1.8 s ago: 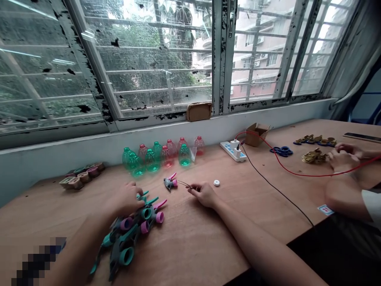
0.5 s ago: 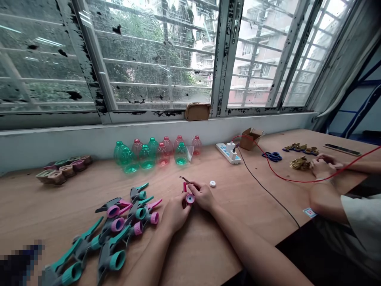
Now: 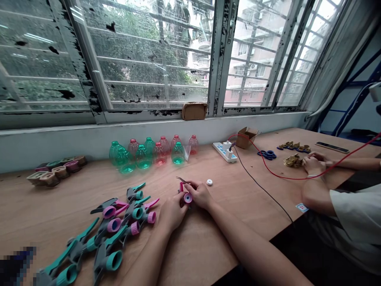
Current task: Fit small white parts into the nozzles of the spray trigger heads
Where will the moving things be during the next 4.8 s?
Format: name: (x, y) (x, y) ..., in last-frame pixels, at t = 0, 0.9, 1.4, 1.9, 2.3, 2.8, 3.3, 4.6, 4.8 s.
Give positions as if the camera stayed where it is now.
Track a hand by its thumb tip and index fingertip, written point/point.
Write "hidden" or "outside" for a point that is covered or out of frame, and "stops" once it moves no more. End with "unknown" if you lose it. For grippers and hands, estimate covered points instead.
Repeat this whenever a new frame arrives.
metal tweezers: (183, 181) (196, 198) (198, 197) (200, 196) (199, 198) (200, 198) (200, 199) (219, 180) (219, 181)
right hand: (185, 185)/(180, 185) (201, 197)/(205, 198) (202, 196)/(207, 201) (204, 196)/(208, 202) (203, 199)/(205, 205) (204, 199)/(209, 206) (202, 200)/(206, 209) (221, 182)/(220, 186) (221, 182)/(222, 187)

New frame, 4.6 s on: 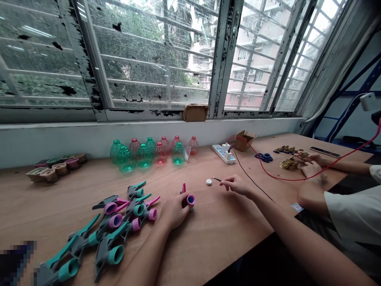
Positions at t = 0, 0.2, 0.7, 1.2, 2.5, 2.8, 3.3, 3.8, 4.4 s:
pink and grey spray trigger head: (188, 199) (188, 199) (188, 199) (187, 199) (189, 199) (189, 202) (155, 191) (129, 202) (113, 208)
metal tweezers: (219, 180) (219, 182) (216, 181) (213, 179) (197, 173) (187, 176) (185, 181) stops
left hand: (191, 204)/(192, 203) (191, 204)/(193, 203) (191, 204)/(192, 203) (191, 204)/(192, 204) (192, 204)/(192, 203) (191, 207)/(193, 206) (158, 198)/(158, 202) (138, 204)/(145, 192) (187, 215)/(189, 205)
right hand: (221, 183)/(220, 187) (221, 183)/(222, 188) (217, 182)/(221, 187) (215, 179)/(218, 180) (201, 176)/(201, 178) (190, 181)/(185, 179) (190, 186)/(187, 186) (189, 186)/(186, 184) (186, 186)/(183, 185)

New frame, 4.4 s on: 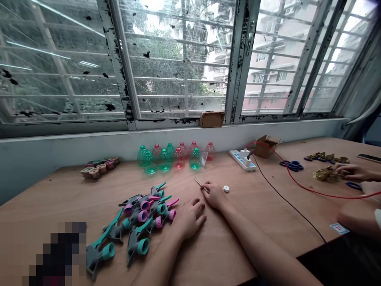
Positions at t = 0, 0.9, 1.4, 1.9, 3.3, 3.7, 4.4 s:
teal and grey spray trigger head: (157, 208) (157, 208) (158, 207) (158, 207) (207, 210) stops
left hand: (205, 217)/(206, 207) (205, 218)/(206, 207) (167, 191)/(175, 185) (152, 209)/(163, 204) (206, 217)/(210, 213) stops
right hand: (203, 189)/(200, 188) (198, 194)/(198, 179) (228, 184)/(227, 177) (226, 189)/(223, 184) (224, 190)/(225, 189) (226, 192)/(225, 186) (225, 189)/(225, 184)

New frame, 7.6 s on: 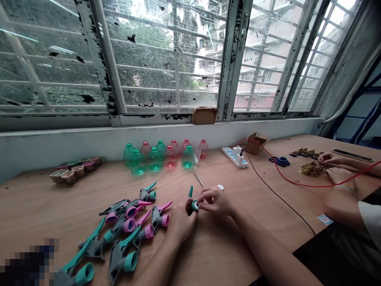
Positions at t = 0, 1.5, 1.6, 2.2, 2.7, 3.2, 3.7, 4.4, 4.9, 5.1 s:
teal and grey spray trigger head: (192, 204) (193, 205) (193, 205) (192, 205) (197, 205) (183, 186) (177, 187) stops
teal and grey spray trigger head: (148, 194) (148, 194) (148, 194) (148, 194) (148, 194) (148, 194) (154, 189) (183, 185) (201, 208) (199, 208)
left hand: (195, 210)/(198, 206) (196, 210)/(196, 209) (196, 210)/(196, 209) (196, 210)/(195, 209) (197, 212)/(200, 207) (184, 194)/(186, 190) (154, 183)/(159, 181) (183, 190)/(187, 182) (203, 216)/(209, 205) (201, 216)/(207, 205)
right hand: (199, 207)/(197, 206) (198, 207)/(196, 206) (197, 206)/(197, 207) (197, 204)/(197, 207) (211, 183)/(212, 187) (219, 178)/(218, 180) (220, 177)/(218, 178) (220, 189)/(220, 183) stops

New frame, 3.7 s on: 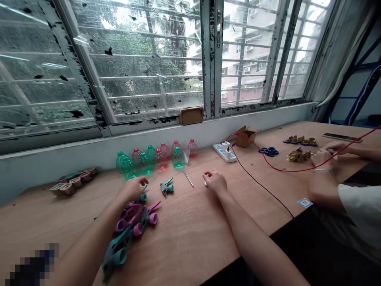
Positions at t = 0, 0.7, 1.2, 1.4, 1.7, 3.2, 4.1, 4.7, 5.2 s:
teal and grey spray trigger head: (142, 193) (165, 187) (182, 206) (181, 206) (178, 205) (177, 207) (177, 203) stops
small white plastic washer: hidden (208, 183) (207, 183) (207, 183) (198, 183) (183, 206) (183, 203) hidden hidden
left hand: (143, 188)/(148, 185) (167, 192)/(171, 183) (187, 213)/(192, 202) (185, 213)/(190, 203) (183, 211)/(188, 202) (183, 211)/(189, 198) (180, 210)/(185, 195) (182, 211)/(190, 200) (182, 209)/(187, 198)
right hand: (205, 174)/(204, 176) (207, 186)/(208, 180) (206, 185)/(207, 183) (205, 185)/(207, 182) (195, 187)/(196, 182) (185, 205)/(184, 206) (187, 203)/(182, 204) (185, 205)/(183, 208) (184, 201)/(184, 202)

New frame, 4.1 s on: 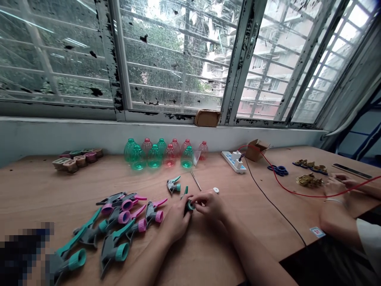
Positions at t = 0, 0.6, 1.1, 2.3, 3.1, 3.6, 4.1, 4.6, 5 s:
teal and grey spray trigger head: (188, 203) (189, 205) (189, 204) (185, 190) (177, 182) stops
pink and grey spray trigger head: (154, 214) (154, 214) (154, 214) (154, 214) (154, 214) (154, 214) (156, 212) (187, 200) (185, 198)
small white plastic washer: (191, 204) hidden hidden (188, 190) hidden hidden hidden hidden hidden
small white plastic washer: hidden hidden hidden (215, 187) (214, 180) (212, 181) (207, 184) (191, 194) (188, 199)
left hand: (189, 211)/(196, 196) (191, 212)/(201, 202) (191, 211)/(198, 200) (186, 195)/(189, 188) (174, 186)/(178, 180) (178, 184)/(181, 174) (151, 221)/(159, 212) (193, 207)/(194, 199) (191, 204)/(190, 192)
right hand: (195, 205)/(190, 205) (194, 206)/(192, 209) (194, 202)/(193, 204) (214, 190)/(214, 188) (213, 182)/(212, 180) (212, 183)/(211, 179) (204, 186)/(207, 185) (191, 201)/(189, 192) (187, 207)/(185, 197)

